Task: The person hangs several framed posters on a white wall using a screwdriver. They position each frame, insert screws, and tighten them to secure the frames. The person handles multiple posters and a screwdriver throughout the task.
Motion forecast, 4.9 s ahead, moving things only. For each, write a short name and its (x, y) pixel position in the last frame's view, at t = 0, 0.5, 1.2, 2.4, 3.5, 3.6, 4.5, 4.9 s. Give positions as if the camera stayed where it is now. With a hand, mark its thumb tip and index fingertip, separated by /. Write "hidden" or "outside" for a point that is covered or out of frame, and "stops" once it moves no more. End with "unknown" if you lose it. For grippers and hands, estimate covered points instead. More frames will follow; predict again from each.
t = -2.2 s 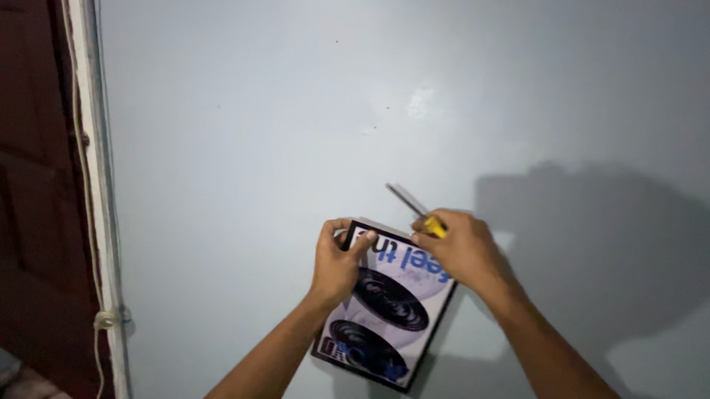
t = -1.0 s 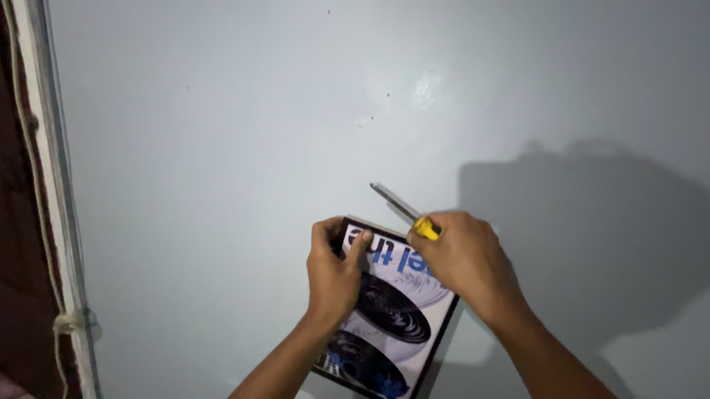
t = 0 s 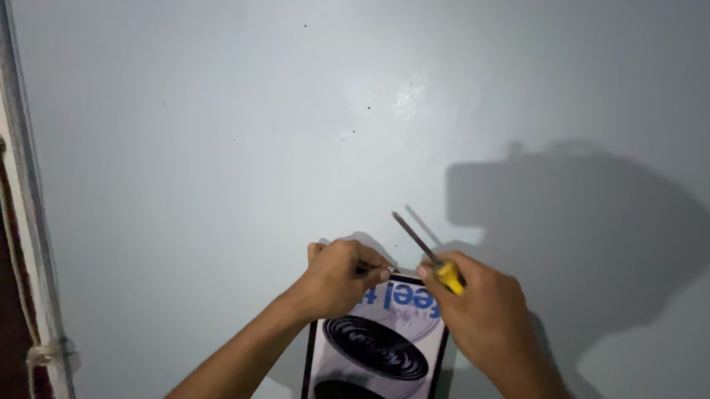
framed vinyl record poster: (375, 357) (375, 341) (384, 330) (401, 319) (395, 323) (395, 323) (372, 324) (367, 322)
yellow and black screwdriver: (446, 273) (413, 348) (404, 327) (404, 297) (396, 297) (394, 305) (367, 310) (358, 296)
small metal screw: (392, 269) (387, 251) (391, 240) (403, 230) (394, 230) (395, 230) hidden hidden
left hand: (388, 278)/(387, 277) (385, 260)/(382, 256) (386, 249)/(384, 243) (393, 238)/(392, 230) (382, 237)/(387, 229) (385, 238)/(387, 228) (374, 243)/(374, 234) (370, 245)/(372, 234)
right hand: (411, 267)/(426, 265) (401, 311)/(397, 321) (399, 284)/(389, 302) (419, 256)/(392, 274) (398, 252)/(384, 273) (379, 262)/(387, 271) (360, 262)/(358, 276) (382, 274)/(352, 282)

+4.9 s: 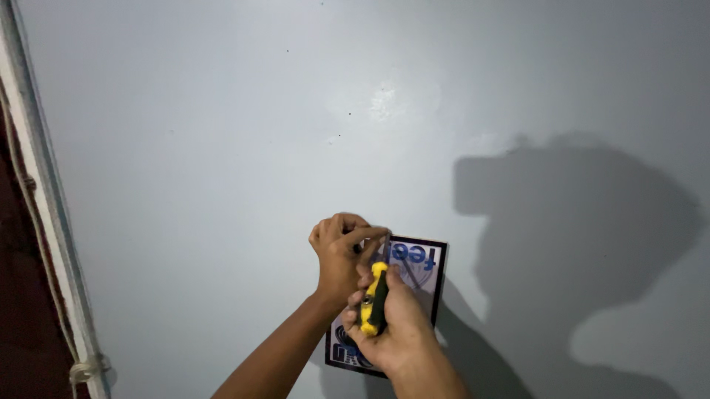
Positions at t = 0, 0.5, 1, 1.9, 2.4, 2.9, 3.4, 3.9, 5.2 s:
framed vinyl record poster: (386, 308) (380, 313) (378, 311) (384, 308) (382, 307) (378, 303) (375, 303) (375, 305) (369, 304)
yellow and black screwdriver: (377, 286) (371, 294) (374, 292) (372, 276) (365, 283) (365, 277) (364, 282) (365, 280) (366, 276)
left hand: (383, 243)/(384, 233) (374, 245)/(378, 235) (376, 240)/(373, 236) (373, 246)/(376, 234) (373, 239)/(373, 230) (368, 237)/(372, 227) (367, 235)/(368, 228) (369, 236)/(369, 228) (330, 285)/(332, 274)
right hand: (396, 266)/(371, 275) (382, 268)/(366, 282) (377, 256)/(368, 271) (382, 260)/(362, 268) (379, 261)/(357, 273) (375, 254)/(360, 262) (368, 249)/(358, 260) (367, 242)/(360, 253) (376, 259)/(355, 259)

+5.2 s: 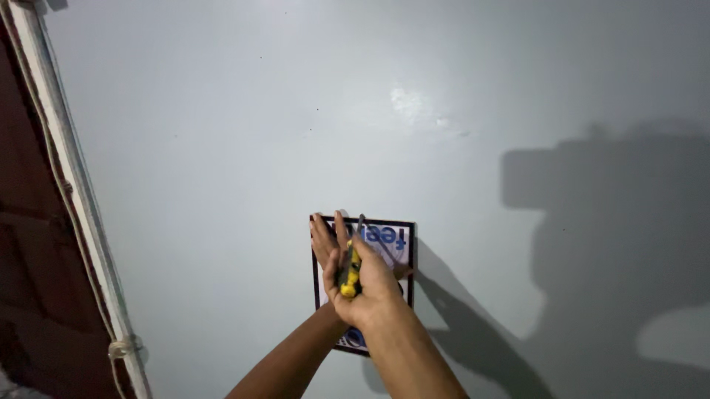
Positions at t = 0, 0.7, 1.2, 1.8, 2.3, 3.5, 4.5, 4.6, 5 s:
framed vinyl record poster: (362, 289) (362, 289) (365, 292) (358, 276) (347, 285) (339, 269) (342, 268) stops
yellow and black screwdriver: (352, 260) (349, 260) (342, 263) (346, 270) (408, 261) (560, 275) (340, 255) (335, 255) (335, 252)
left hand: (324, 271)/(327, 262) (331, 271)/(330, 268) (325, 278)/(334, 263) (349, 292)/(367, 265) (398, 289)/(343, 244) (389, 249)/(315, 223) (368, 225)/(324, 192) (386, 233)/(325, 198) (387, 233)/(325, 200)
right hand: (362, 244)/(341, 245) (354, 239)/(341, 217) (354, 251)/(345, 231) (341, 242)/(353, 220) (405, 239)/(409, 247) (538, 272)/(557, 268) (335, 232)/(344, 226) stops

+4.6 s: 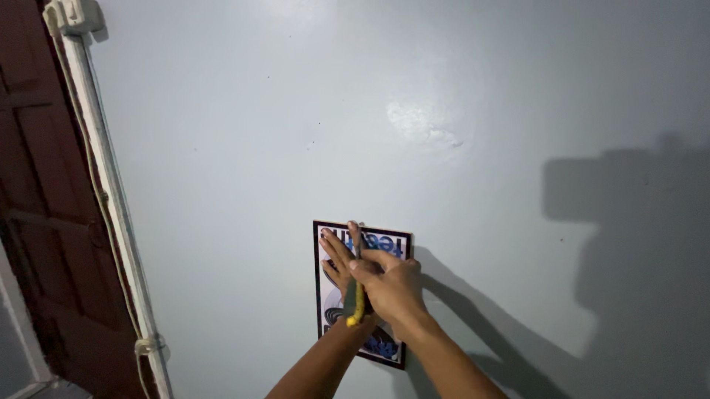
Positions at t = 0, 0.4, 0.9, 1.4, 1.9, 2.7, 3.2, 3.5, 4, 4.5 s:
framed vinyl record poster: (362, 296) (366, 298) (370, 302) (375, 300) (373, 305) (374, 303) (374, 302) (376, 299) (374, 289) (366, 298)
yellow and black screwdriver: (356, 285) (357, 282) (359, 276) (351, 274) (352, 282) (351, 278) (358, 286) (363, 293) (343, 293) (343, 275)
left hand: (410, 264)/(350, 225) (411, 264)/(350, 227) (398, 278)/(362, 242) (407, 283)/(357, 240) (420, 276)/(360, 241) (424, 280)/(360, 244) (354, 328)/(343, 259) (383, 324)/(364, 272) (383, 333)/(391, 291) (402, 299)/(378, 274)
right hand: (354, 266)/(362, 258) (357, 263)/(364, 257) (367, 254)/(353, 246) (370, 244)/(358, 229) (367, 252)/(362, 236) (365, 252)/(359, 233) (379, 247)/(337, 249) (389, 267)/(354, 256) (353, 279)/(335, 280) (352, 260)/(331, 263)

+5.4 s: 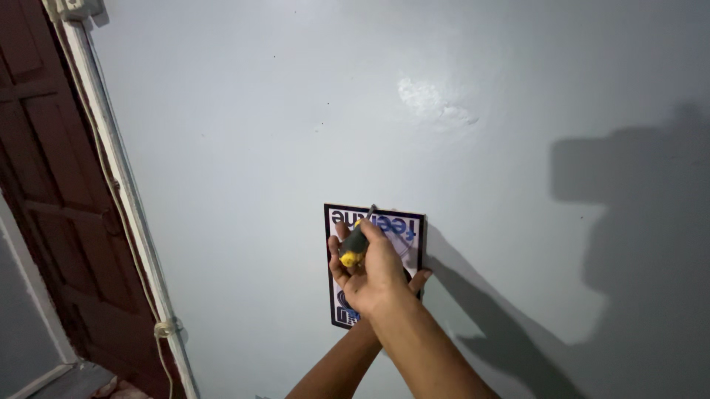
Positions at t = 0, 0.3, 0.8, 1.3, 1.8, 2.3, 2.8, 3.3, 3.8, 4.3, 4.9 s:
framed vinyl record poster: (375, 276) (375, 279) (377, 276) (377, 275) (372, 267) (368, 273) (368, 263) (364, 261) (371, 265) (366, 254) (366, 271)
yellow and black screwdriver: (357, 237) (362, 244) (351, 243) (347, 244) (348, 250) (348, 249) (398, 276) (416, 256) (419, 266) (433, 270) outside
left hand: (423, 274)/(394, 250) (426, 277)/(395, 252) (429, 272)/(397, 250) (432, 274)/(399, 257) (420, 270)/(401, 268) (411, 283)/(387, 248) (368, 271)/(322, 236) (363, 261)/(309, 244) (359, 264)/(311, 246) (361, 266)/(321, 237) outside
right hand: (366, 222)/(352, 226) (372, 224)/(356, 234) (363, 231)/(362, 229) (363, 234)/(358, 233) (344, 222)/(350, 227) (348, 224)/(348, 232) (398, 252)/(393, 248) (403, 257)/(419, 248) (405, 261)/(422, 252) (422, 264)/(435, 260) outside

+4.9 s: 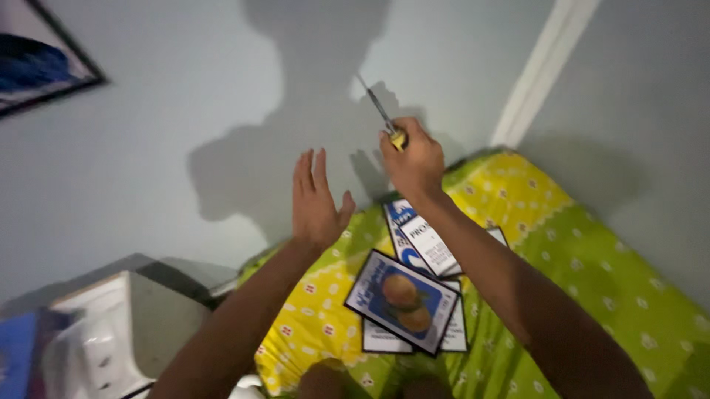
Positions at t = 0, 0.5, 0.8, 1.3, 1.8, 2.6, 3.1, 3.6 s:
yellow and black screwdriver: (395, 134) (473, 273) (462, 302) (462, 303) (393, 197) (317, 194) (312, 221) (309, 243)
framed orange fruit poster: (402, 301) (408, 293) (409, 295) (407, 299) (325, 262) (195, 293) (285, 295) (242, 310)
left hand: (347, 196)/(319, 153) (373, 287)/(349, 282) (375, 295)/(356, 287) (366, 288)/(361, 289) (276, 199)/(279, 202) (140, 198)/(166, 216) (242, 236)/(252, 247) (106, 299)/(115, 300)
right hand: (382, 133)/(394, 125) (463, 285)/(472, 281) (453, 306)/(465, 309) (451, 306)/(468, 308) (370, 204)/(373, 197) (284, 194)/(291, 190) (341, 240)/(341, 235) (283, 249)/(295, 247)

